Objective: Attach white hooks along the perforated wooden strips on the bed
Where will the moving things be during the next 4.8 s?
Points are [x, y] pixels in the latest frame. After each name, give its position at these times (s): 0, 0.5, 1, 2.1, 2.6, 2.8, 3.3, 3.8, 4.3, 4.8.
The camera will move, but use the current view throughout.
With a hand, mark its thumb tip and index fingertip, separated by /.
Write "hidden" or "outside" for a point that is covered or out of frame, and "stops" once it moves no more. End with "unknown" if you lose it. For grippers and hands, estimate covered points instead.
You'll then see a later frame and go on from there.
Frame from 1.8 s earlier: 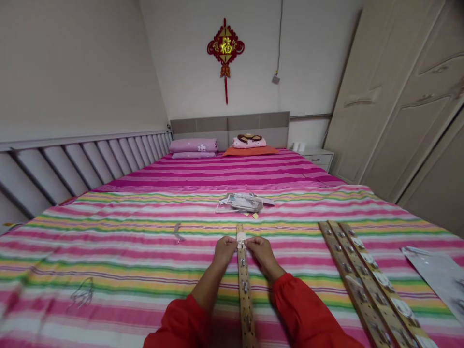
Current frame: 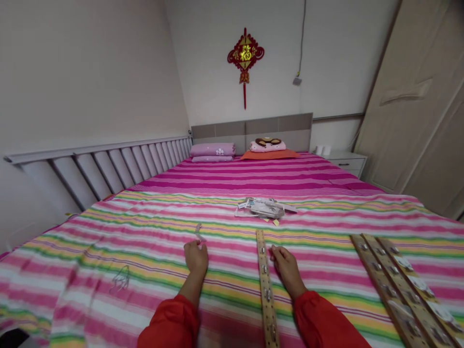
clear adhesive hook: [200, 240] [218, 239] [248, 251] [264, 254] [266, 252] [265, 244] [261, 236] stops
left hand: [202, 243]/[201, 242] [218, 240]/[220, 245] [249, 249]/[248, 252] [259, 247]/[258, 253] [266, 253]/[263, 255] [262, 241]/[260, 242] [257, 233]/[256, 233] stops
right hand: [272, 245]/[273, 256] [274, 245]/[275, 255] [267, 254]/[265, 251] [272, 250]/[271, 254] [273, 249]/[269, 246] [270, 242]/[269, 244] [265, 233]/[263, 232] [264, 234]/[263, 233] stops

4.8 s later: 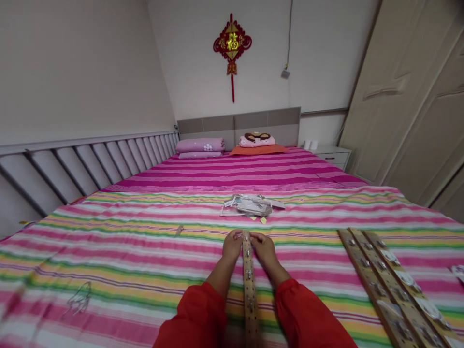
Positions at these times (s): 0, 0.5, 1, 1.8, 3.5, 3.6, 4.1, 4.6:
perforated wooden strip: [249, 288] [249, 288] [249, 288] [251, 322] outside outside outside outside
clear adhesive hook: [248, 253] [248, 253] [248, 253] [246, 278] outside outside outside [250, 329]
clear adhesive hook: [246, 237] [245, 237] [245, 237] [243, 256] [248, 319] [248, 319] [248, 319] [246, 296]
left hand: [244, 236]/[243, 232] [234, 236]/[234, 236] [235, 280]/[233, 272] outside unknown
right hand: [250, 237]/[247, 233] [254, 235]/[253, 239] [271, 292]/[268, 293] outside unknown

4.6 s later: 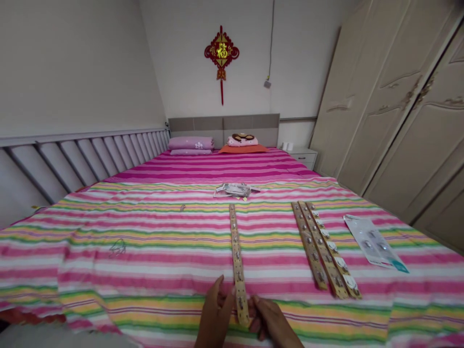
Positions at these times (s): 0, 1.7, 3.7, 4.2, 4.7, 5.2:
perforated wooden strip: [237, 259] [187, 216] hidden hidden [204, 241] [204, 239]
left hand: [234, 289]/[224, 276] [185, 207]/[191, 210] unknown
right hand: [252, 291]/[247, 307] [192, 233]/[193, 244] unknown

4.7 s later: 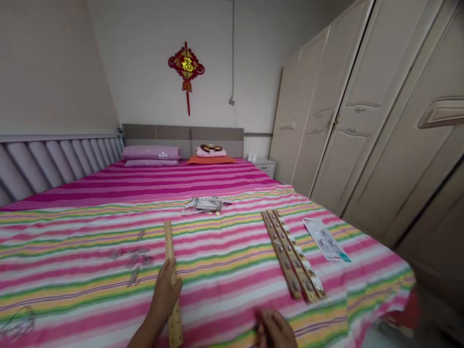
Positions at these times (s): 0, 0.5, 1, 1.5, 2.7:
perforated wooden strip: [279, 250] [276, 249] [277, 248] [272, 249] [227, 251]
left hand: [179, 274]/[176, 259] [178, 277]/[178, 266] [179, 279]/[180, 268] [189, 277]/[189, 265] [168, 268]/[172, 260]

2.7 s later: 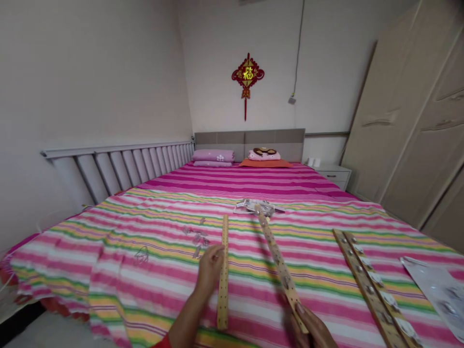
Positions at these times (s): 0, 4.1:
left hand: [222, 252]/[225, 247] [226, 283]/[222, 268]

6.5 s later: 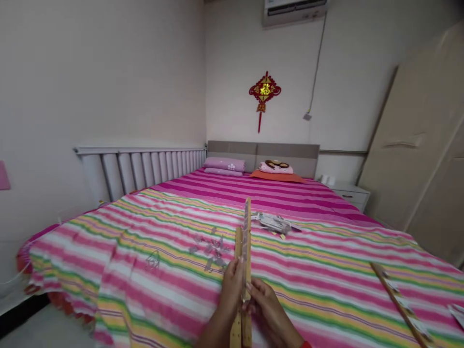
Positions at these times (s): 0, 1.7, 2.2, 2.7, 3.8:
perforated wooden strip: [246, 253] hidden hidden [257, 290] [256, 285]
perforated wooden strip: [400, 304] [400, 304] [400, 304] [400, 304] outside
left hand: [242, 258]/[245, 266] [201, 222]/[203, 227] [231, 263]/[233, 258] [253, 300]/[244, 280] [257, 304]/[250, 280]

